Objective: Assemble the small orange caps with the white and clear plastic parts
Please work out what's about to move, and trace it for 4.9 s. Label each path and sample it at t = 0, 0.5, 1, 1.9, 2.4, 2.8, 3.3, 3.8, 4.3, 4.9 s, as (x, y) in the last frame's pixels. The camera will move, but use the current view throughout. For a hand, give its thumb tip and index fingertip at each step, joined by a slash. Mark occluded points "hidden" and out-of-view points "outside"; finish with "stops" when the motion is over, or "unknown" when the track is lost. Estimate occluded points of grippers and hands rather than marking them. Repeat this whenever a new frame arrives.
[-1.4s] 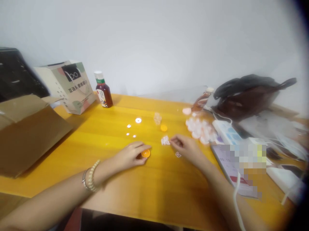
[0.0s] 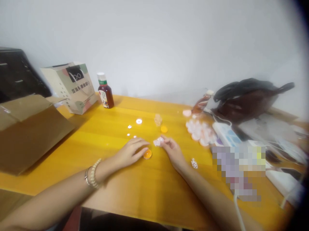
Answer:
white perforated plastic piece: (158, 142) (160, 142) (158, 144) (151, 150) (151, 154) (150, 155) (151, 153) (151, 154) (150, 153) (153, 151)
left hand: (147, 149)/(151, 145) (150, 143)/(156, 143) (148, 139)/(146, 140) (148, 149)/(150, 144) (149, 154)/(154, 151) (147, 154)/(153, 152) (149, 154)/(154, 148) (152, 152)/(151, 153) (149, 152)/(152, 150) (149, 143)/(155, 141)
right hand: (161, 141)/(164, 144) (162, 141)/(165, 143) (160, 146)/(163, 147) (154, 152)/(155, 153) (154, 154)/(152, 154) (154, 154)/(151, 154) (154, 154)/(153, 154) (152, 154)/(152, 155) (155, 157)/(154, 154) (153, 156)/(153, 155)

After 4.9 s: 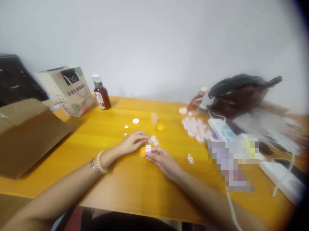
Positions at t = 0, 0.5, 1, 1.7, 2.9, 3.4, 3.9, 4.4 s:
left hand: (146, 141)/(151, 139) (146, 140)/(146, 141) (145, 143)/(147, 141) (144, 147)/(150, 145) (149, 147)/(151, 143) (145, 146)/(146, 147) (145, 149)/(146, 151) (146, 150)/(146, 151)
right hand: (149, 154)/(149, 153) (150, 152)/(151, 151) (152, 150)/(152, 148) (148, 155)/(149, 152) (150, 149)/(150, 153) (144, 157)/(147, 146) stops

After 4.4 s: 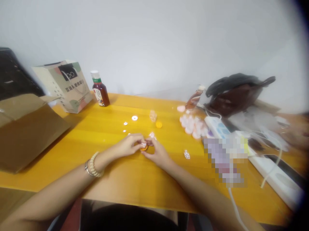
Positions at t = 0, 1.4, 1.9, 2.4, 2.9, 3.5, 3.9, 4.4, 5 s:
clear plastic cup part: (153, 117) (143, 135) (145, 140) (146, 141) stops
left hand: (145, 145)/(145, 147) (141, 133)/(140, 129) (141, 138)/(140, 132) (146, 143)/(145, 139) (145, 144)/(143, 143) (143, 141)/(146, 139) (147, 145)/(142, 141) (144, 142)/(145, 139) (145, 141)/(143, 140)
right hand: (143, 151)/(144, 143) (142, 153)/(143, 147) (144, 150)/(143, 145) (144, 151)/(142, 147) (143, 151)/(142, 147) (146, 151)/(144, 153) (143, 152)/(143, 152) (146, 150)/(147, 154) (145, 150)/(146, 154)

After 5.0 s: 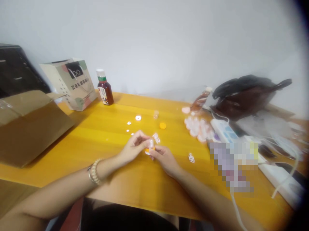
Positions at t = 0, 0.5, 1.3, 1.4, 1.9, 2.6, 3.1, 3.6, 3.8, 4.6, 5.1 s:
orange cap: (149, 151) (152, 150) (150, 151) (149, 152) (149, 151) (150, 155) (152, 152) (152, 147) (152, 146) (150, 144) (168, 132)
white perforated plastic piece: (151, 144) (150, 143) (149, 144) (149, 146) (150, 144) (151, 148) (152, 145) (152, 140) (150, 140) (151, 138) (172, 132)
clear plastic cup part: (151, 144) (150, 143) (149, 144) (149, 145) (150, 144) (151, 147) (152, 145) (152, 139) (150, 139) (151, 138) (173, 132)
left hand: (150, 142)/(147, 141) (151, 145)/(145, 141) (151, 145)/(150, 139) (150, 144)/(153, 140) (147, 139)/(153, 135) (150, 146)/(154, 143) (150, 152)/(156, 147) (153, 148)/(153, 142) (153, 148)/(153, 142) (152, 146)/(155, 141) (153, 163)/(158, 144)
right hand: (149, 151)/(150, 155) (148, 152)/(149, 154) (147, 152)/(148, 154) (151, 152)/(150, 157) (150, 150)/(150, 155) (151, 154)/(153, 160) (154, 151)/(151, 155) (154, 148)/(150, 152) (154, 148)/(150, 150) (156, 145)/(149, 145) (169, 133)/(172, 132)

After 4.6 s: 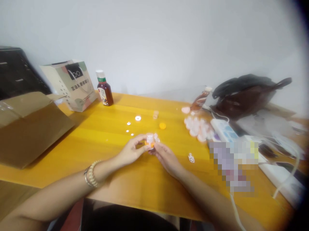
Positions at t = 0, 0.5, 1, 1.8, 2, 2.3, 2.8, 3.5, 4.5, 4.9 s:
orange cap: (150, 144) (167, 133) (178, 135) (194, 138) stops
white perforated plastic piece: (150, 139) (172, 132) hidden hidden hidden hidden hidden hidden hidden hidden
clear plastic cup part: (150, 138) (172, 132) hidden hidden hidden hidden hidden hidden hidden hidden
small white disc: (128, 123) (128, 123) (128, 123) (128, 123) (128, 123) (128, 123) (128, 123) (145, 151) (145, 151) hidden
large white disc with center hole: (138, 118) (138, 118) (138, 118) (138, 118) (138, 118) (138, 118) (138, 118) (138, 118) (145, 131) (146, 150)
left hand: (151, 146)/(154, 141) (153, 163)/(157, 144) (153, 168)/(158, 152) (152, 169)/(158, 152) (152, 169)/(159, 154) (141, 138)/(143, 130) (133, 129)/(134, 126) (139, 163)/(150, 155) (146, 134)/(147, 130) (146, 155)/(149, 149)
right hand: (155, 145)/(149, 145) (168, 133)/(171, 132) (190, 135)/(191, 132) (170, 137)/(172, 141) (165, 140)/(168, 144) stops

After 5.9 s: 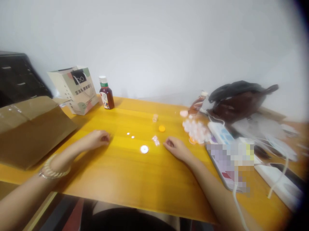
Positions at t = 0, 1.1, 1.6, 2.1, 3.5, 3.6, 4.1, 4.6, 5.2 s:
left hand: (108, 143)/(109, 143) (146, 143)/(145, 145) (143, 147)/(148, 145) (144, 148)/(145, 147) (143, 147)/(147, 146) (142, 149)/(147, 146) (141, 152)/(148, 146) (140, 153)/(148, 146) (141, 154)/(146, 150)
right hand: (165, 144)/(168, 146) (146, 146)/(147, 147) (146, 146)/(147, 147) (150, 147)/(150, 148) (148, 150)/(147, 146) (148, 150)/(147, 146) (148, 150)/(146, 147) (148, 150)/(145, 148) (148, 151)/(145, 150)

